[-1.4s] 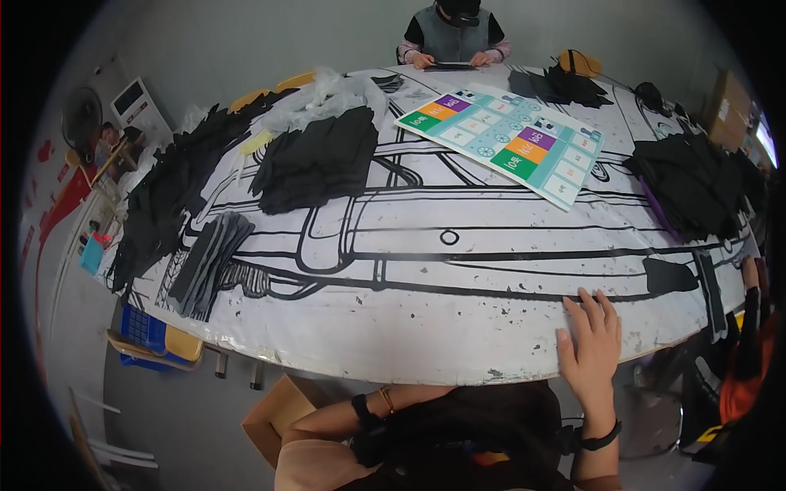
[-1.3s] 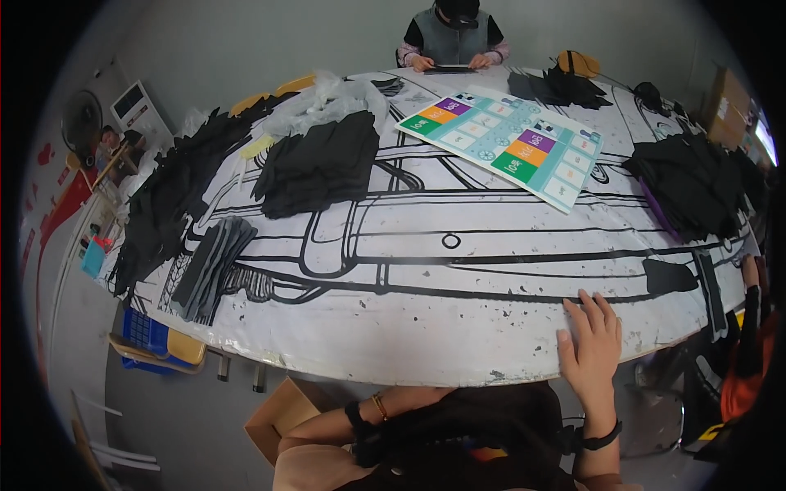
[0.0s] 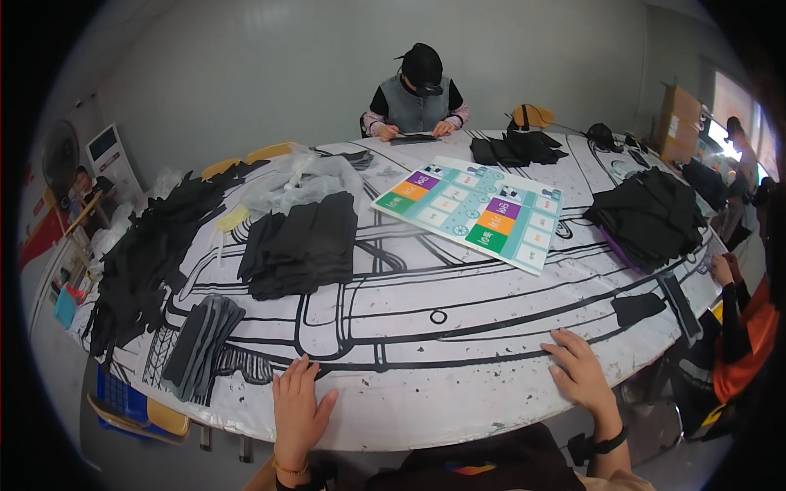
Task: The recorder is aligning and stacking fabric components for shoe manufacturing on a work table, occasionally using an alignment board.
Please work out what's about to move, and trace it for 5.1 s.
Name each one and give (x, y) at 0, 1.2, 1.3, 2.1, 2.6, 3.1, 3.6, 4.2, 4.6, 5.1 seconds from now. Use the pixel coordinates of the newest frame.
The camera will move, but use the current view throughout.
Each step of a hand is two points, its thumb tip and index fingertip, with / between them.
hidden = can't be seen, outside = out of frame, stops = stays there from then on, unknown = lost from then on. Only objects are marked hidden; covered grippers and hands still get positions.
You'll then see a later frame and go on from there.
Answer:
right hand: (555, 371)/(549, 349) (599, 352)/(581, 346) (599, 351)/(581, 345) (590, 352)/(575, 345) (586, 354)/(567, 347) (587, 356)/(572, 350) (591, 353)/(578, 347) (594, 352)/(578, 346) (590, 352)/(574, 347) (589, 355)/(572, 350)

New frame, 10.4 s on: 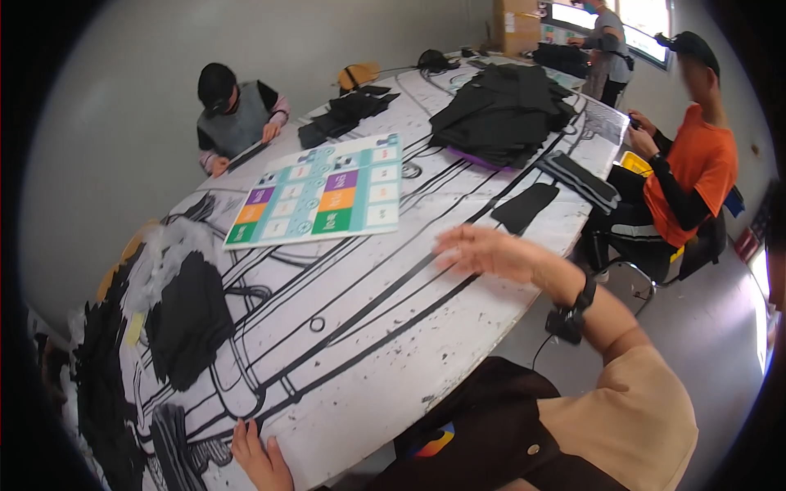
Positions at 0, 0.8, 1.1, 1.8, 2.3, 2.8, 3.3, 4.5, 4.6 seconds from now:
teal printed board with colored squares: (314, 194) (312, 181) (315, 183) (313, 140) (480, 15) (536, 30) (540, 30) (562, 71) (562, 71)
left hand: (271, 439)/(253, 422) (276, 443)/(255, 426) (278, 443)/(257, 426) (274, 442)/(257, 425) (274, 439)/(254, 421) (276, 437)/(254, 417) (276, 438)/(255, 418) (266, 432)/(249, 417) (256, 433)/(244, 422)
right hand: (454, 246)/(436, 241) (403, 193)/(399, 181) (407, 178)/(408, 175) (407, 160)/(410, 126) (540, 69)/(551, 54) (568, 72)/(585, 72) (572, 71)/(585, 69) (497, 244)/(478, 244) (496, 243)/(476, 242)

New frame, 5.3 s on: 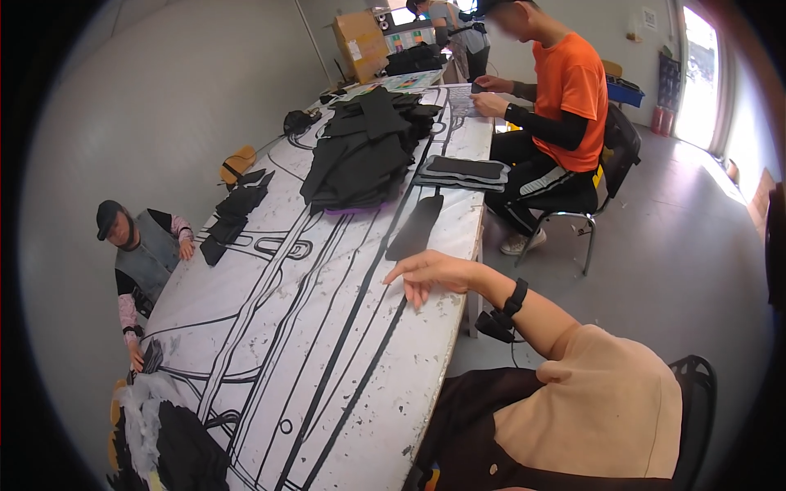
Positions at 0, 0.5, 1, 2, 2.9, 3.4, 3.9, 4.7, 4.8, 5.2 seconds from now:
right hand: (404, 275)/(387, 284) (404, 276)/(387, 283) (404, 277)/(387, 283) (406, 274)/(389, 285) (407, 274)/(389, 284) (409, 275)/(391, 285) (422, 267)/(408, 272) (417, 253)/(399, 254) stops

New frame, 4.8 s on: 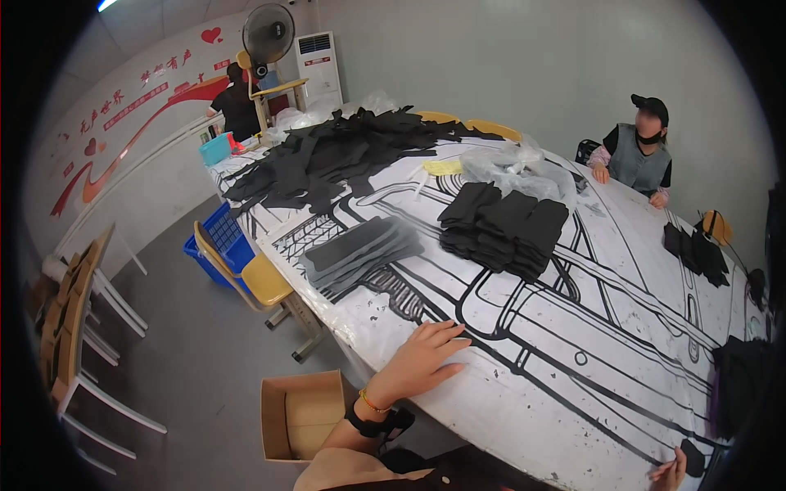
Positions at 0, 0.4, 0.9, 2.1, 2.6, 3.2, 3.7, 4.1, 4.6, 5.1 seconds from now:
left hand: (459, 367)/(468, 342) (460, 368)/(467, 343) (461, 368)/(468, 344) (450, 369)/(463, 344) (451, 369)/(462, 344) (453, 366)/(464, 342) (450, 361)/(460, 318) (385, 324)/(338, 269) (453, 402)/(484, 373) unknown

